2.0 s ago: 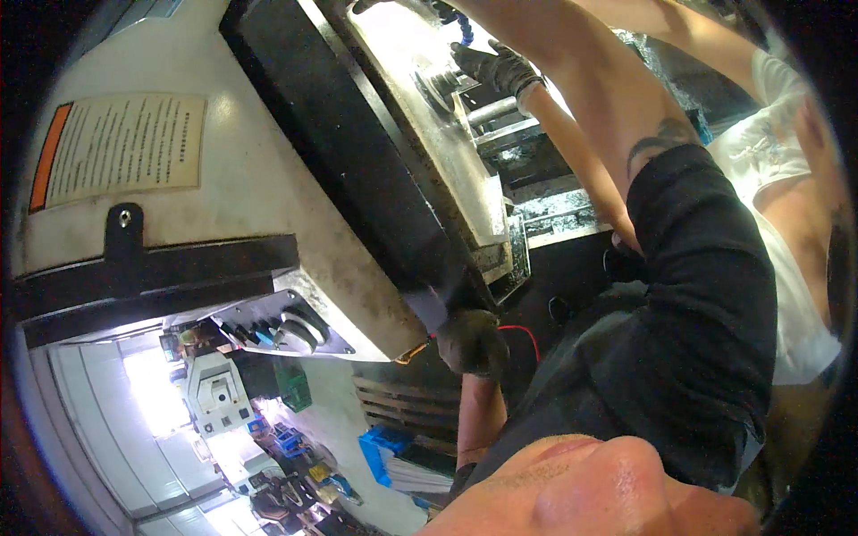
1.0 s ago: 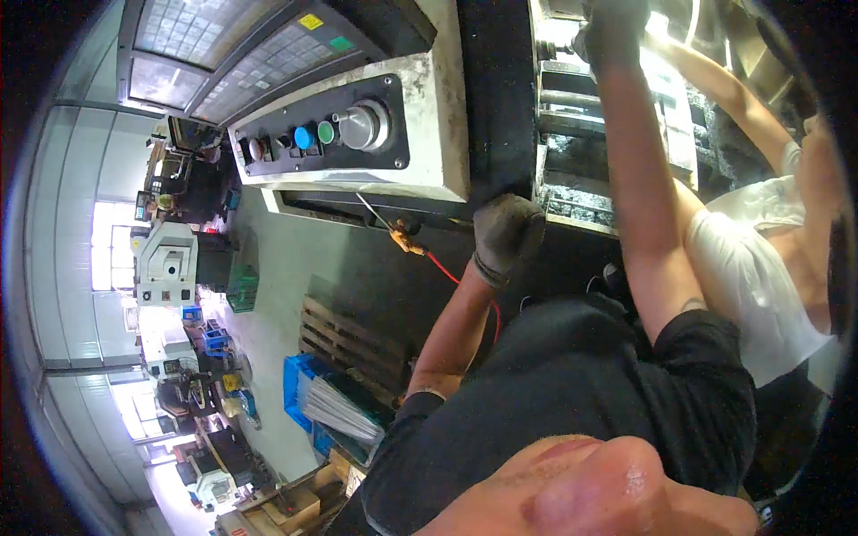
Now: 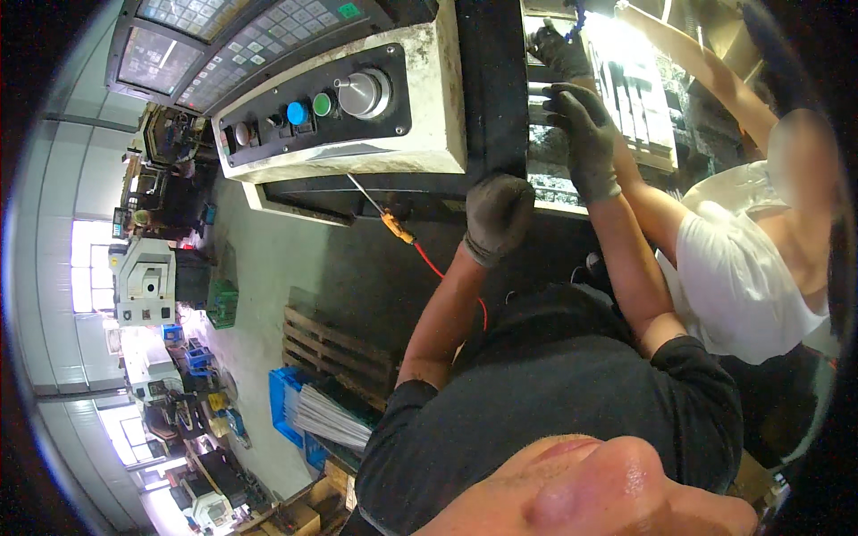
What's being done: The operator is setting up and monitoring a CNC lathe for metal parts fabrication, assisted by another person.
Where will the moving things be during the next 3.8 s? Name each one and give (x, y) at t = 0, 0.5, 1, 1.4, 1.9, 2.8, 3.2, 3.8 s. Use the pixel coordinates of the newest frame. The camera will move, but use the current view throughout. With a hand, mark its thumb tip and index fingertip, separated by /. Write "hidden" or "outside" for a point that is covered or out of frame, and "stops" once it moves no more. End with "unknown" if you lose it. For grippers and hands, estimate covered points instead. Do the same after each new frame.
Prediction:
left hand: (524, 192)/(526, 193) (348, 166)/(328, 138) (306, 51)/(276, 21) (308, 39)/(287, 12) (303, 41)/(283, 14) (305, 44)/(293, 17) stops
right hand: (566, 95)/(554, 87) (570, 117)/(558, 105) (521, 165)/(514, 148) (519, 169)/(512, 156) (514, 172)/(509, 157) (518, 172)/(514, 158) (514, 170)/(509, 157) (518, 176)/(513, 158)

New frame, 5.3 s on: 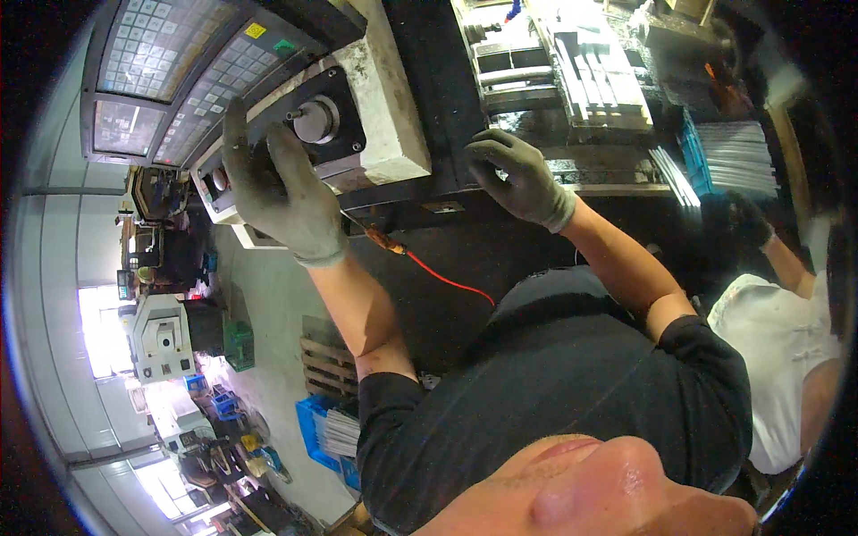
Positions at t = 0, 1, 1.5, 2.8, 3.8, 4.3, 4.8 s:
blue segmented coolant hose: (515, 8) (515, 8) outside outside outside outside outside
left hand: (273, 130)/(236, 105) outside outside outside outside outside outside
right hand: (478, 167)/(470, 154) (542, 3)/outside (503, 16)/(504, 3) (496, 15)/(498, 17) outside/(494, 13) outside/(498, 6) outside/(483, 3)

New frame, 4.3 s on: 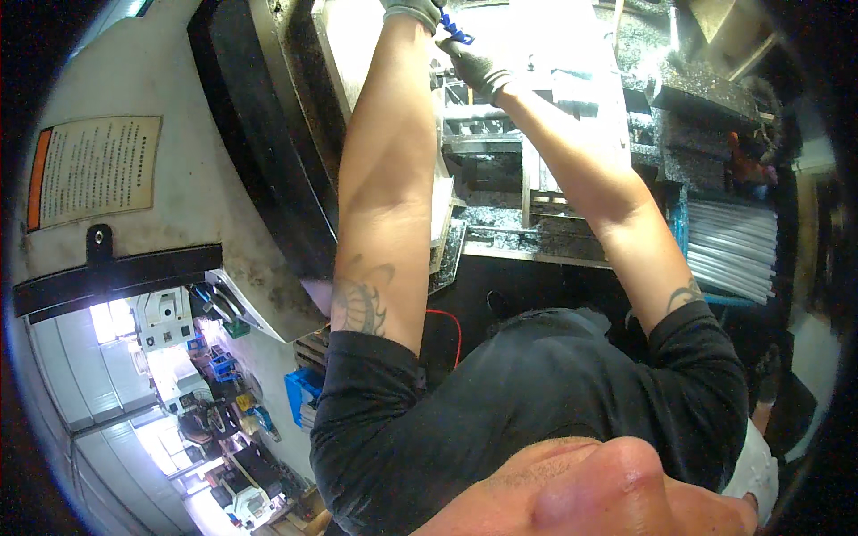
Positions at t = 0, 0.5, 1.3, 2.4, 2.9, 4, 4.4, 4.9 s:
blue segmented coolant hose: (450, 25) (431, 21) outside (473, 19) (458, 7) (451, 17) (450, 29) (450, 31)
right hand: (433, 41)/(444, 49) (418, 34)/(426, 44) outside/(432, 10) outside (441, 29)/(442, 41) (424, 20)/(430, 33) (437, 45)/(428, 11) (434, 61)/(452, 66)

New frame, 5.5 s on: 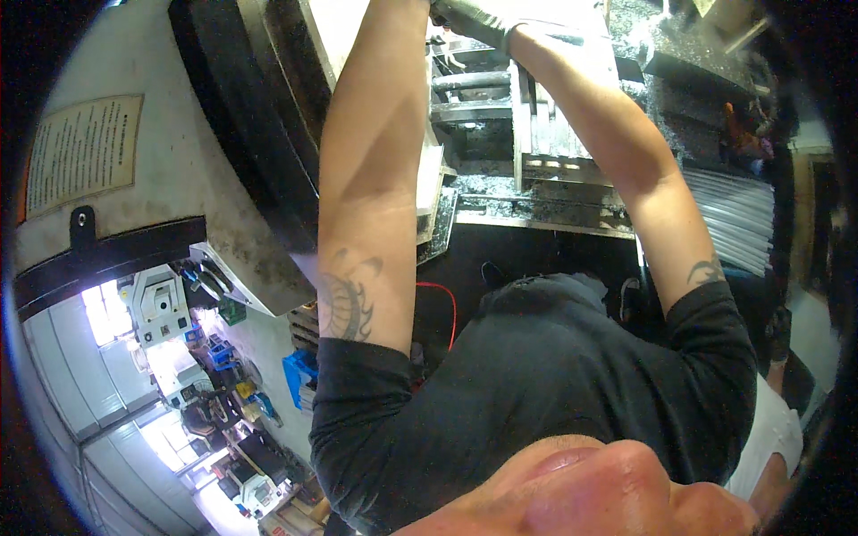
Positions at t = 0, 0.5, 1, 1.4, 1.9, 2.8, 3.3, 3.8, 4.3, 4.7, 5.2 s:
blue segmented coolant hose: (444, 1) (446, 5) outside outside outside outside outside outside (447, 9) (439, 15) hidden
right hand: (421, 9)/(435, 14) (435, 22)/(441, 21) (418, 5)/(432, 13) outside/(429, 1) outside outside (422, 20)/(452, 19) (430, 15)/(460, 24) (435, 30)/(444, 29) (439, 26)/(443, 24) (426, 25)/(451, 27)

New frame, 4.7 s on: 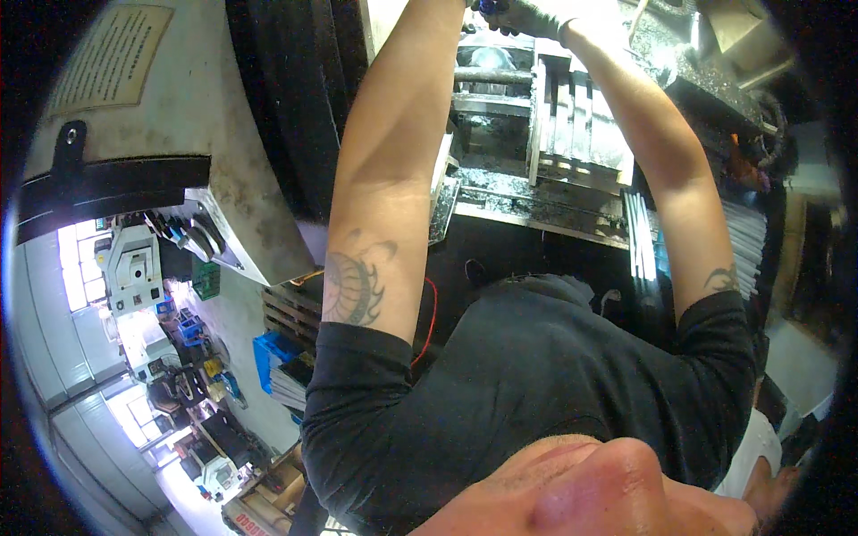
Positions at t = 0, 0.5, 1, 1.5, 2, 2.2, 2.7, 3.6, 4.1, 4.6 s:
left hand: outside outside outside (515, 141)/(518, 152) (515, 146)/(519, 158) (515, 151)/(518, 160) (521, 160)/(522, 168) (525, 175)/(525, 179) (521, 174)/(521, 181) (500, 109)/(502, 108)
right hand: (477, 15)/(481, 15) (468, 11)/(489, 18) (452, 1)/(473, 9) outside/(472, 1) outside outside outside (486, 8)/(500, 21) (487, 7)/(497, 21) (477, 9)/outside

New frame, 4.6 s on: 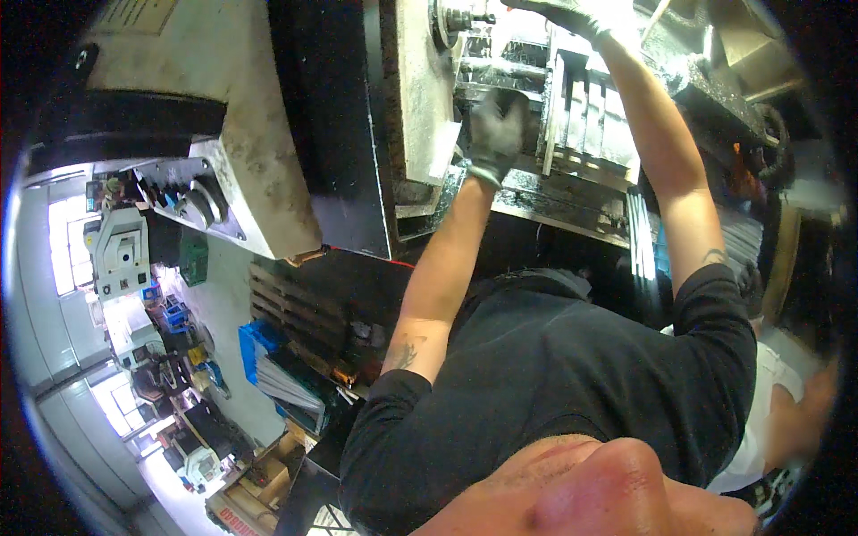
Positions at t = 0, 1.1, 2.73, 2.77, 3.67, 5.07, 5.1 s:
left hand: (520, 97)/(521, 96) outside outside outside (532, 80)/(507, 32) (370, 287)/(339, 256) (362, 292)/(334, 260)
right hand: outside outside outside outside (542, 84)/(547, 56) (499, 102)/(491, 95) (497, 106)/(489, 99)

